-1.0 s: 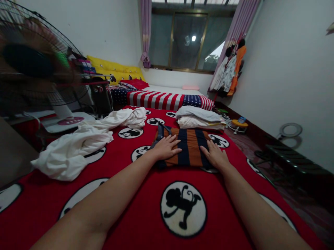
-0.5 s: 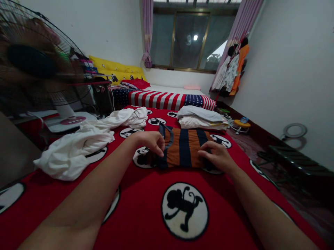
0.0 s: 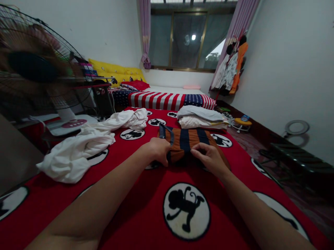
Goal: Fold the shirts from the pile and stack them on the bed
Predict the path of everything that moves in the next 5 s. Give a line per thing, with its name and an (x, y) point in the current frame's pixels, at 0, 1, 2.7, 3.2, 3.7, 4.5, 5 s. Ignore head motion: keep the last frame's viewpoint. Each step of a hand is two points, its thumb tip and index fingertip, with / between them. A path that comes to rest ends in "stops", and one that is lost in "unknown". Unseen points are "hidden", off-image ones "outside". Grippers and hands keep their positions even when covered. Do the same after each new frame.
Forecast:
orange and navy striped shirt: (187, 144) (192, 151) hidden (204, 113) stops
white T-shirt with blue print: (76, 152) (76, 152) (76, 152) (76, 152) (86, 150) (180, 142) (175, 143)
left hand: (166, 165)/(164, 156) (195, 147)/(196, 138) (157, 125)/(158, 124) (160, 135)/(164, 133) (105, 133)/(95, 130) (174, 145)/(174, 135) (173, 149)/(176, 146)
right hand: (192, 150)/(193, 153) (204, 142)/(202, 139) unknown

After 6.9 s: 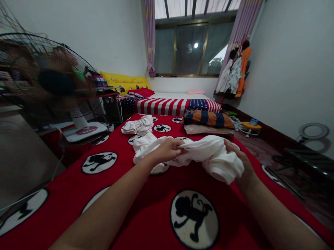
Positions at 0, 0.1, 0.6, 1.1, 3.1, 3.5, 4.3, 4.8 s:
white T-shirt with blue print: (193, 153) (193, 152) (175, 151) (184, 148) (178, 168) (182, 187) (181, 157) (172, 156)
left hand: (188, 152)/(187, 154) (186, 144)/(185, 147) (169, 133)/(169, 136) (163, 129)/(160, 124) (230, 236)/(211, 217) (208, 188)/(211, 189) (158, 125)/(158, 126) (151, 130)/(148, 124)
right hand: (222, 139)/(216, 142) (225, 138)/(220, 140) (198, 157)/(200, 147) (237, 139)/(241, 137) (210, 146)/(209, 145) (196, 161)/(199, 153) (238, 142)/(240, 139) (185, 175)/(181, 159)

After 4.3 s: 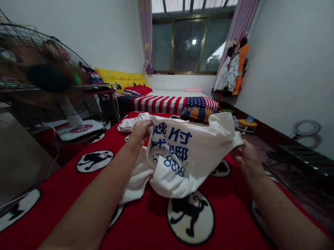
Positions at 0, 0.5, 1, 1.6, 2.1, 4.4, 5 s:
white T-shirt with blue print: (177, 154) (168, 154) (174, 153) (183, 151) (189, 151) (197, 172) (195, 171)
left hand: (155, 123)/(155, 123) (148, 128)/(145, 122) unknown
right hand: (234, 139)/(236, 136) (182, 173)/(178, 156) (192, 163)/(191, 158) (219, 138)/(217, 135) (228, 140)/(229, 130) unknown

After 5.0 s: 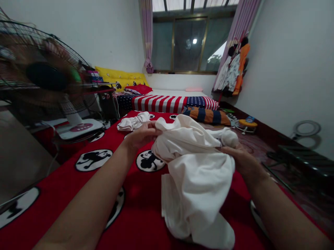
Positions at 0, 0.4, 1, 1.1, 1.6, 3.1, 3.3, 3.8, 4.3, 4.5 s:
white T-shirt with blue print: (194, 170) (194, 171) (195, 173) (193, 170) (202, 165) (186, 178) (182, 178) (188, 184) (200, 192) (195, 186)
left hand: (162, 132)/(165, 127) (166, 137)/(164, 135) (175, 142)/(172, 145) (170, 132)/(167, 134) (135, 111)/(133, 120) (139, 118)/(137, 120) (169, 118)/(167, 121) (166, 127)/(165, 125) (199, 186)/(209, 183) (178, 151)/(186, 153)

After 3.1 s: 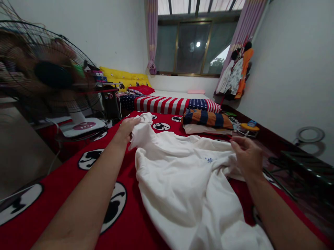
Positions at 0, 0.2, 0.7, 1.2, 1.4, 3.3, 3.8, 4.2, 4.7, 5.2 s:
white T-shirt with blue print: (188, 181) (185, 181) (190, 187) (201, 195) (197, 189) (203, 155) (199, 154) (173, 143) (172, 144) (173, 183)
left hand: (143, 120)/(140, 120) (174, 121)/(171, 123) (169, 129)/(167, 126) (202, 189)/(212, 186) (181, 153)/(189, 155) (160, 145)/(161, 140) (189, 175)/(195, 174) (147, 114)/(148, 113) (139, 108)/(139, 107) (128, 108)/(140, 110)
right hand: (227, 140)/(227, 139) (211, 144)/(199, 143) (191, 165)/(191, 160) (195, 160)/(192, 151) (201, 163)/(189, 150) (239, 144)/(243, 147) (214, 154)/(213, 151) (208, 153)/(207, 144) (231, 140)/(222, 144) (270, 138)/(242, 134)

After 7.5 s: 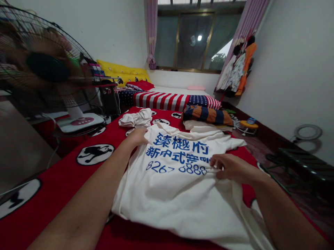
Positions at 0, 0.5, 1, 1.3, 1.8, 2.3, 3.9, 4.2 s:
white T-shirt with blue print: (183, 177) (184, 175) (182, 173) (180, 171) (179, 163) (176, 168) (176, 182) (176, 179)
left hand: (148, 141)/(148, 130) (158, 136)/(159, 131) (161, 129)/(164, 120) (163, 130)/(164, 126) (146, 102)/(146, 104) (140, 140)/(141, 132) (119, 185)/(136, 190) (180, 151)/(184, 143)
right hand: (222, 174)/(214, 167) (220, 155)/(223, 158) (210, 141)/(210, 139) (209, 137)/(209, 132) (213, 122)/(215, 121) (231, 155)/(228, 145) (265, 208)/(245, 200) (227, 142)/(231, 138)

